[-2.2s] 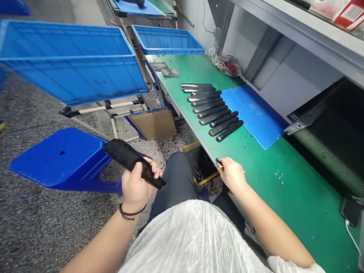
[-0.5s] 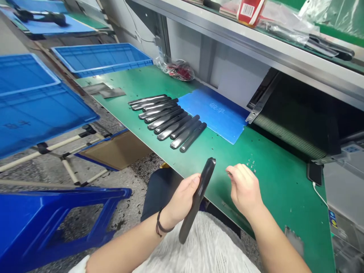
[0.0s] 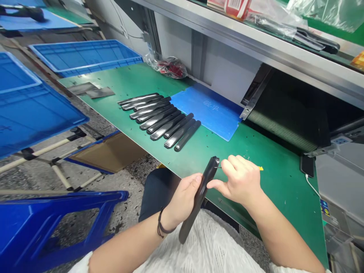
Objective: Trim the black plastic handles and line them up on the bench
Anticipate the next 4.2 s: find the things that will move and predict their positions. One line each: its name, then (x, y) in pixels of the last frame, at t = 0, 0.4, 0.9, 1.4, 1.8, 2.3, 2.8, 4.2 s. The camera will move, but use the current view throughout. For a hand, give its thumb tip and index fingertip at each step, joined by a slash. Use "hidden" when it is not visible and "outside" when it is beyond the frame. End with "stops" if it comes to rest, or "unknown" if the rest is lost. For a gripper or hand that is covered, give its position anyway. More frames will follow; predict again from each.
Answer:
black plastic handle: (199, 199) (202, 195) (201, 183) (200, 178) (192, 169) (178, 163) (187, 163) (200, 197)
yellow utility knife: (243, 166) (236, 174) (228, 184) (223, 191) (220, 194) (227, 191) (213, 195) (240, 196)
left hand: (201, 175)/(202, 190) (205, 168)/(204, 186) (203, 157)/(202, 174) (197, 153)/(200, 170) (184, 145)/(191, 159) (169, 146)/(173, 154) (174, 145)/(182, 151) (195, 184)/(194, 200)
right hand: (205, 182)/(226, 177) (204, 186)/(222, 184) (196, 196)/(213, 193) (190, 213)/(209, 203) (186, 215)/(206, 208) (215, 188)/(206, 178) (198, 196)/(200, 193) (198, 208)/(212, 198)

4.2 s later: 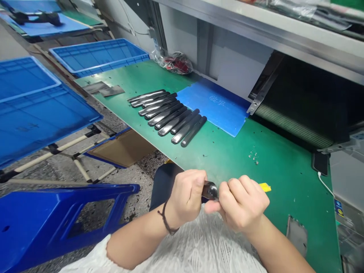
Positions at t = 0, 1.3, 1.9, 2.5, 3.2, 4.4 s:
black plastic handle: (207, 190) (210, 196) (208, 183) (197, 168) (175, 153) (208, 130)
yellow utility knife: (247, 191) (246, 176) (234, 189) (229, 197) (242, 188) (245, 162)
left hand: (202, 178)/(200, 193) (213, 163)/(210, 186) (206, 148)/(207, 173) (190, 132)/(199, 151) (160, 126)/(172, 140) (221, 140)/(221, 128)
right hand: (205, 202)/(219, 192) (212, 184)/(228, 185) (203, 202)/(218, 198) (192, 212)/(211, 207) (231, 184)/(218, 173) (235, 157)/(233, 155)

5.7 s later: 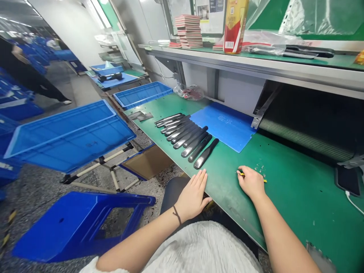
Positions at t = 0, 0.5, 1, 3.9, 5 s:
black plastic handle: hidden hidden hidden (208, 168) (182, 159)
yellow utility knife: (251, 177) (252, 178) (249, 173) (225, 171) (204, 193)
right hand: (240, 172)/(239, 171) (240, 174)/(239, 172) (239, 172)/(234, 170) (213, 171)/(210, 174) (193, 186)/(192, 191)

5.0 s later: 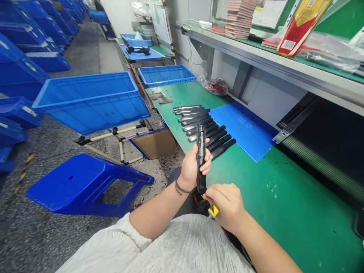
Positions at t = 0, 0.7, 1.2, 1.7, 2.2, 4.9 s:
black plastic handle: (201, 160) (219, 175) (227, 186) (224, 186) (222, 178) hidden
yellow utility knife: (219, 205) (260, 176) (271, 176) (260, 176) (247, 181) hidden
left hand: (197, 143)/(209, 141) (224, 168)/(229, 163) (230, 182)/(239, 174) (230, 175)/(237, 170) (230, 165)/(236, 161) unknown
right hand: (209, 194)/(207, 198) (242, 172)/(242, 169) (238, 176)/(254, 179) (233, 174)/(243, 179) (219, 187)/(231, 186) unknown

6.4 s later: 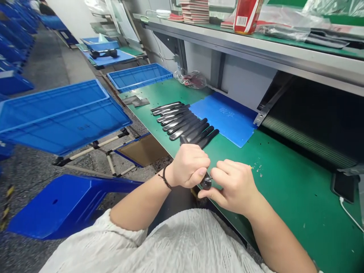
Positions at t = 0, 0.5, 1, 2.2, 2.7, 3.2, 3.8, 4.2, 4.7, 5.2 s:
black plastic handle: (196, 163) (202, 170) (195, 166) (210, 177) (211, 177) (206, 174) (197, 150) (191, 147) (179, 147) (195, 172)
yellow utility knife: (233, 173) (244, 172) (230, 176) (242, 170) (249, 165) (237, 165) (223, 169) (223, 172) (239, 170) (230, 174)
left hand: (212, 171)/(196, 174) (205, 160)/(202, 174) (200, 165)/(197, 174) (211, 173)/(204, 181) (215, 163)/(211, 180) (207, 140)/(207, 163) (191, 113)/(196, 138) (178, 113)/(187, 130) (168, 116)/(178, 135) (192, 174)/(191, 176)
right hand: (197, 193)/(219, 186) (204, 184)/(219, 178) (208, 198)/(213, 185) (214, 189)/(226, 176) (215, 173)/(231, 175) (204, 176)/(219, 174) (192, 186)/(211, 180) (190, 185)/(210, 183) (226, 170)/(209, 160) (204, 187)/(216, 181)

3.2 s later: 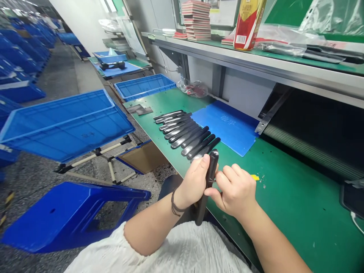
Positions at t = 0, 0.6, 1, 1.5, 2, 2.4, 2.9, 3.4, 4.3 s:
black plastic handle: (207, 187) (198, 162) (192, 158) (180, 158) (196, 186) (208, 194) (192, 174) (204, 162) (199, 176)
yellow utility knife: (239, 177) (225, 182) (224, 184) (241, 182) (232, 188) (241, 185) (229, 185) (226, 190) (231, 190)
left hand: (208, 152)/(208, 175) (193, 125)/(197, 149) (179, 124)/(188, 141) (169, 127)/(179, 146) (193, 189)/(192, 189) (205, 198)/(201, 194) (176, 147)/(188, 164) (192, 150)/(189, 142) (199, 171)/(197, 180)
right hand: (205, 190)/(221, 186) (192, 200)/(212, 193) (190, 198)/(211, 195) (228, 181)/(211, 171) (205, 204)/(217, 195) (208, 208)/(222, 199) (213, 184)/(215, 185) (212, 183)/(214, 186) (198, 207)/(217, 202)

